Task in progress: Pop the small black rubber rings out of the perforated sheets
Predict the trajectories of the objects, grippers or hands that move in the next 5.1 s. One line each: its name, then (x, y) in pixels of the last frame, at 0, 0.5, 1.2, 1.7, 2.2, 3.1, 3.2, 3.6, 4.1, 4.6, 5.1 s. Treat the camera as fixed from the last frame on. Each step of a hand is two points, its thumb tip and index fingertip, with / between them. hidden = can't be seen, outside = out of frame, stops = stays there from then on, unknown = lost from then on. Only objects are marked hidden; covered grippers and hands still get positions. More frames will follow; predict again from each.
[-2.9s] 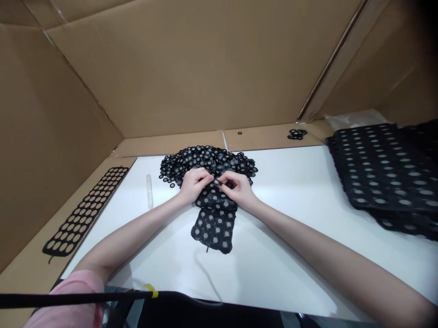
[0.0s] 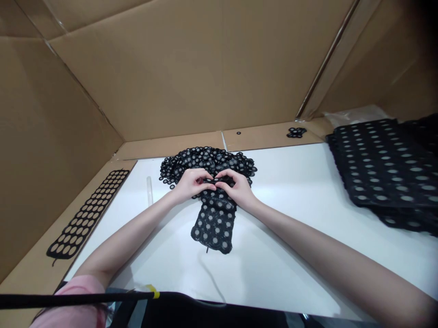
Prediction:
left hand: (217, 188)/(213, 183) (219, 187)/(213, 187) (218, 185)/(214, 189) (219, 190)/(215, 189) (220, 189)/(209, 193) (218, 185)/(213, 183) (218, 185)/(213, 184) (219, 186)/(216, 186) (217, 186)/(214, 189) (218, 182)/(213, 186) (211, 188)/(209, 193)
right hand: (216, 182)/(217, 180) (218, 184)/(219, 182) (219, 185)/(221, 184) (218, 184)/(223, 185) (217, 184)/(224, 185) (218, 181)/(218, 179) (219, 182)/(218, 179) (221, 182)/(218, 180) (222, 184)/(218, 181) (218, 183)/(219, 182) (218, 187)/(217, 189)

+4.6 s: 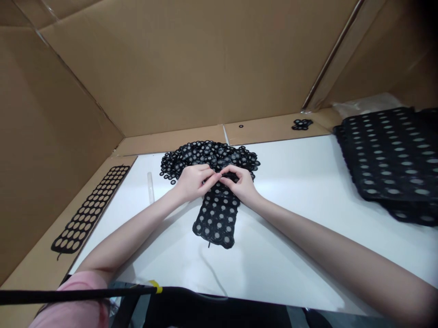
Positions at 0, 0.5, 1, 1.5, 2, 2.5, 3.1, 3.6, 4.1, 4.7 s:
left hand: (219, 176)/(215, 181) (212, 183)/(210, 188) (210, 184)/(208, 189) (204, 185)/(203, 187) (207, 184)/(207, 186) (204, 186)/(205, 189) (209, 184)/(214, 180) (207, 185)/(210, 188) (207, 188)/(208, 188) (206, 182)/(203, 188)
right hand: (220, 178)/(220, 177) (220, 182)/(218, 184) (221, 183)/(215, 182) (218, 185)/(210, 175) (215, 185)/(214, 170) (217, 187)/(208, 173) (215, 186)/(212, 164) (215, 188)/(210, 171) (216, 190)/(211, 170) (217, 186)/(212, 176)

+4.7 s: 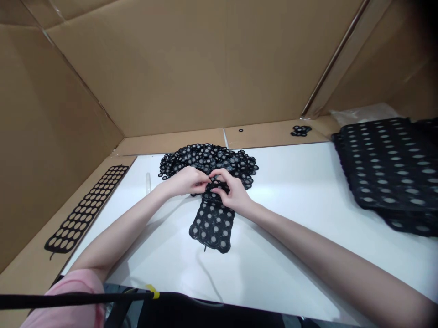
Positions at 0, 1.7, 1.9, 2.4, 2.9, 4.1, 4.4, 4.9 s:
right hand: (215, 189)/(210, 179) (215, 188)/(212, 170) (212, 189)/(210, 172) (215, 188)/(211, 170) (216, 188)/(211, 172) (213, 187)/(211, 170) (212, 185)/(213, 169) (219, 175)/(221, 165)

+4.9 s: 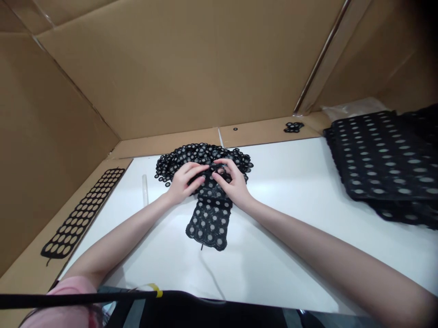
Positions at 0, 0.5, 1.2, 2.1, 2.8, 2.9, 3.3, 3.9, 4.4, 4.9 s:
left hand: (202, 177)/(207, 165) (206, 183)/(206, 181) (204, 183)/(202, 185) (205, 178)/(204, 183) (169, 144)/(170, 145) (171, 144)/(173, 144) (196, 168)/(201, 156) (202, 176)/(210, 172) (210, 185)/(210, 180) (206, 178)/(208, 184)
right hand: (214, 174)/(215, 164) (205, 186)/(207, 176) (204, 186)/(207, 183) (206, 185)/(206, 175) (207, 188)/(205, 175) (208, 188)/(206, 172) (208, 181)/(213, 167) (207, 183)/(209, 173) (206, 184)/(213, 188) (203, 186)/(215, 191)

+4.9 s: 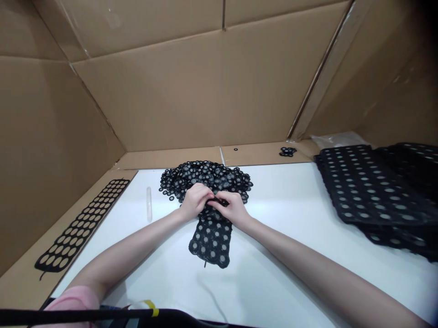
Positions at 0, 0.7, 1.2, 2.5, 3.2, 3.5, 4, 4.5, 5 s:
black perforated rubber sheet: (214, 231) (213, 214) (217, 170) (215, 157) (213, 161) (213, 161) (213, 165) (209, 159) (214, 160)
left hand: (211, 194)/(213, 200) (188, 150)/(191, 157) (198, 160)/(196, 161) (212, 144)/(210, 133) (206, 139)/(207, 146) (204, 137)/(207, 145) (203, 136)/(205, 145) (198, 128)/(202, 134) (199, 130)/(204, 135)
right hand: (208, 201)/(218, 207) (213, 178)/(211, 161) (218, 142)/(211, 148) (211, 146)/(213, 143) (210, 146)/(212, 147) (208, 147)/(213, 149) (205, 153)/(213, 153) (203, 144)/(203, 126) (205, 142)/(204, 107)

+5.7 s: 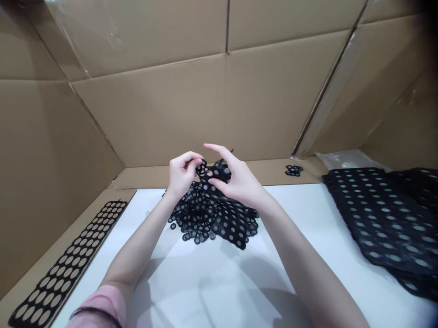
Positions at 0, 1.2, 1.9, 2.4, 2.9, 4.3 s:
black perforated rubber sheet: (227, 204) (217, 194) (225, 197) (227, 198) (214, 196) (223, 193)
left hand: (200, 157)/(202, 162) (206, 162)/(211, 163) (207, 162)/(212, 164) (212, 169)/(216, 171) (198, 158)/(202, 164) (214, 170)/(216, 170)
right hand: (214, 180)/(204, 147) (216, 175)/(217, 164) (215, 173)/(215, 172) (214, 175)/(222, 180) (209, 185)/(210, 179) (215, 173)/(215, 169)

